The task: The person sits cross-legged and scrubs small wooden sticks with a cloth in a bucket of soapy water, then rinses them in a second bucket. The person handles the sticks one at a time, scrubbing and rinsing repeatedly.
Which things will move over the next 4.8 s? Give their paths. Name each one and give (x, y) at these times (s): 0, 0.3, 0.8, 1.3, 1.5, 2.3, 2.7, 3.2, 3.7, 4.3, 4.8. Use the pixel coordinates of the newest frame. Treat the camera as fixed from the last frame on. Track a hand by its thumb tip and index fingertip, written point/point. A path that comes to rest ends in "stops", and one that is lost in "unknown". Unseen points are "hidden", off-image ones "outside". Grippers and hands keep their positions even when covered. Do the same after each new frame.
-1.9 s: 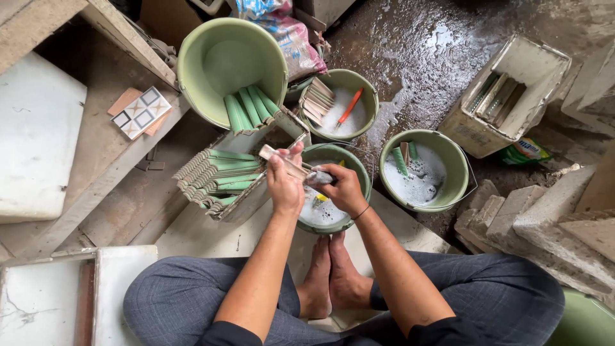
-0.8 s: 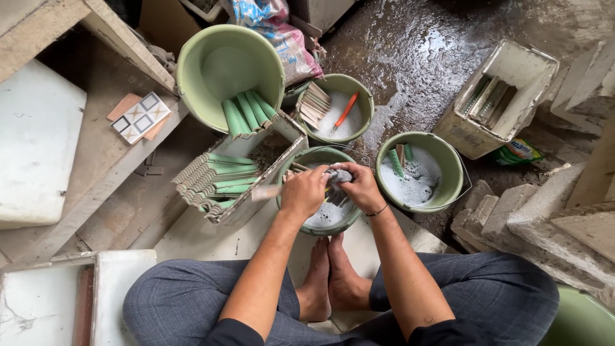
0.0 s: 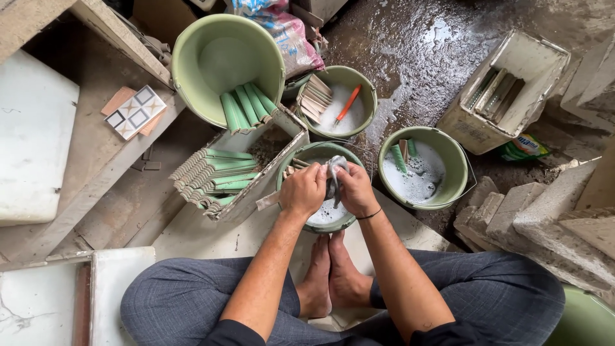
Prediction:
grey cleaning cloth: (334, 176) (332, 181) (333, 179) (346, 169) (333, 178) (354, 161) (340, 161) (338, 153) (326, 164) (337, 161) (323, 165)
narrow green and tan stick: (288, 190) (300, 189) (299, 192) (308, 183) (313, 180) (333, 170) (330, 160) (323, 166) (318, 158) (320, 165) (313, 155)
left hand: (325, 168)/(318, 180) (320, 166)/(318, 178) (322, 167)/(320, 180) (315, 164)/(320, 179) (317, 163)/(319, 176) (325, 182)/(323, 178) (322, 173)/(322, 161) (316, 180)/(317, 167) (309, 173)/(312, 162) (316, 172)/(324, 180) (308, 165)/(309, 177)
right hand: (332, 165)/(329, 168) (330, 168)/(328, 170) (329, 166)/(329, 167) (345, 157)/(346, 145) (327, 170)/(330, 157) (350, 149)/(357, 140) (339, 147)/(338, 155) (333, 144)/(330, 153) (317, 160)/(319, 167) (332, 148)/(332, 161) (310, 162)/(315, 170)

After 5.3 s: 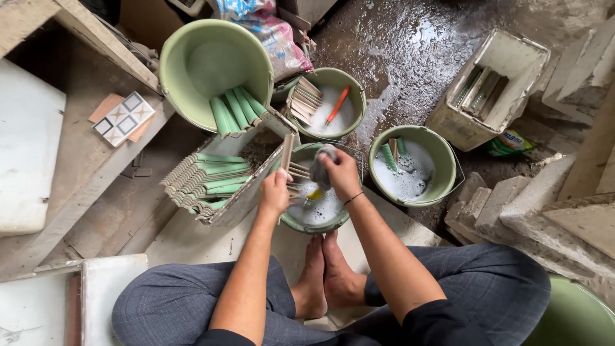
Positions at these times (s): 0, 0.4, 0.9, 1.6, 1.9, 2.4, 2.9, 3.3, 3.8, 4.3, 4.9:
grey cleaning cloth: (323, 164) (307, 169) (307, 169) (307, 169) (307, 169) (307, 169) (307, 169) (307, 169) (307, 169) (309, 171) (324, 168)
narrow green and tan stick: (285, 163) (341, 165) (405, 152) (400, 150) (441, 129) (408, 143) stops
left hand: (281, 171)/(291, 182) (326, 188)/(325, 189) (323, 195)/(323, 188) (327, 193)/(326, 187) (327, 193)/(326, 187) (326, 192)/(326, 187) (325, 194)/(326, 188) (321, 194)/(320, 188) (283, 180)/(281, 170) (279, 193)/(279, 196) (292, 187)/(291, 190)
right hand: (320, 155)/(325, 149) (368, 134)/(370, 120) (412, 143)/(408, 135) (387, 166)/(395, 160) (433, 135)/(441, 127) (416, 170)/(419, 166) (424, 130)/(418, 129) (416, 163)/(411, 161) (392, 137)/(393, 131) (317, 173)/(315, 165) (331, 162)/(331, 154)

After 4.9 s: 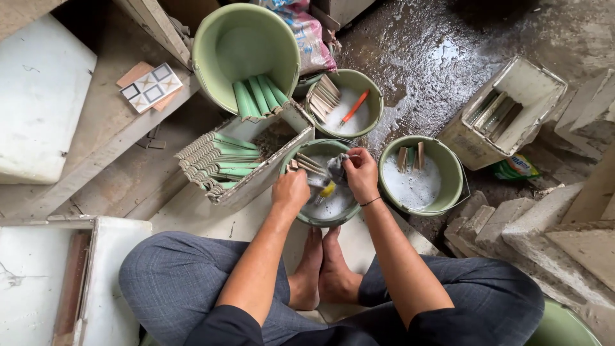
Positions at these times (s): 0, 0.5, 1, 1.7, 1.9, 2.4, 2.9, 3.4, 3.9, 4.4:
grey cleaning cloth: (338, 166) (332, 178) (352, 158) (336, 167) (329, 165) (338, 166) (329, 170) stops
narrow tan stick: (312, 179) (322, 171) (340, 159) (324, 154) (330, 155) (337, 174) (330, 169) (332, 174) (333, 177) (333, 167)
left hand: (303, 180)/(302, 184) (331, 168)/(332, 159) (328, 173)/(330, 162) (316, 171)/(318, 161) (319, 174)/(323, 161) (326, 189)/(330, 173) (319, 188)/(322, 175) (322, 191)/(324, 178) (321, 194)/(324, 181) (320, 187)/(322, 173)
right hand: (345, 162)/(347, 154) (330, 183)/(331, 178) (355, 158)/(361, 156) (344, 162)/(340, 165) (337, 162)/(327, 168) (345, 152)/(352, 153) (334, 163)/(345, 163) (338, 163)/(347, 166) (338, 162)/(346, 165) (329, 167)/(338, 171)

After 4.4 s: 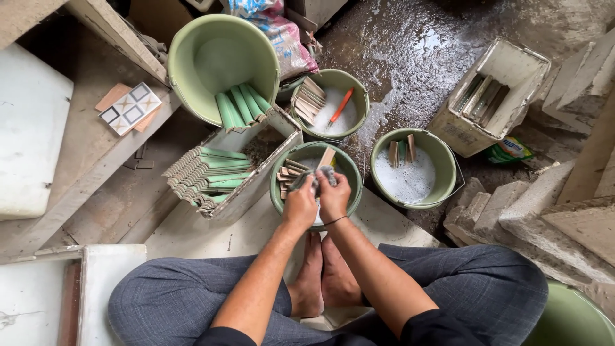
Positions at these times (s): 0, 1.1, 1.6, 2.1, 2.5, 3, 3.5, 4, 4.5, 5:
grey cleaning cloth: (321, 177) (322, 179) (318, 176) (323, 176) (321, 171) (334, 166) (336, 161) (335, 163) stops
narrow tan stick: (322, 169) (318, 162) (309, 175) (285, 151) (282, 152) (324, 158) (329, 174) (326, 182) stops
left hand: (311, 191)/(312, 176) (313, 175)/(310, 164) (310, 143)/(318, 148) (265, 133)/(263, 125) (255, 154)/(244, 151) (317, 180)/(322, 182) (318, 193)/(319, 195) (316, 197)/(318, 199) (316, 200)/(316, 201) (319, 201)/(318, 204)
right hand: (319, 170)/(328, 172) (314, 176)/(321, 177) (310, 177)/(319, 169) (322, 172)/(328, 163) (333, 160)/(334, 160) (325, 160)/(334, 158) (345, 151)/(346, 156) (345, 154)/(345, 161) (341, 156)/(343, 162) (346, 158)/(348, 165)

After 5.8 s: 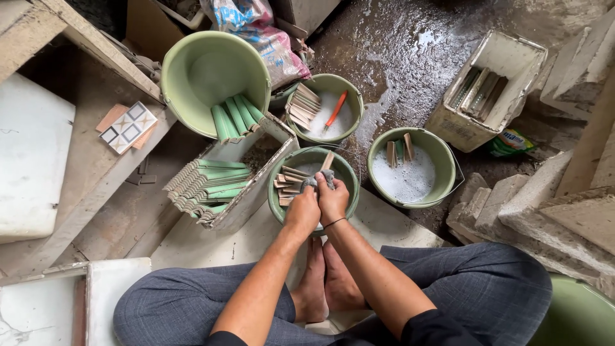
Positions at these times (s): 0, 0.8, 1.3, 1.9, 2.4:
right hand: (318, 173)/(326, 180) (325, 166)/(332, 175) (329, 166)/(330, 173) (333, 162)/(336, 169) (323, 171)/(328, 176)

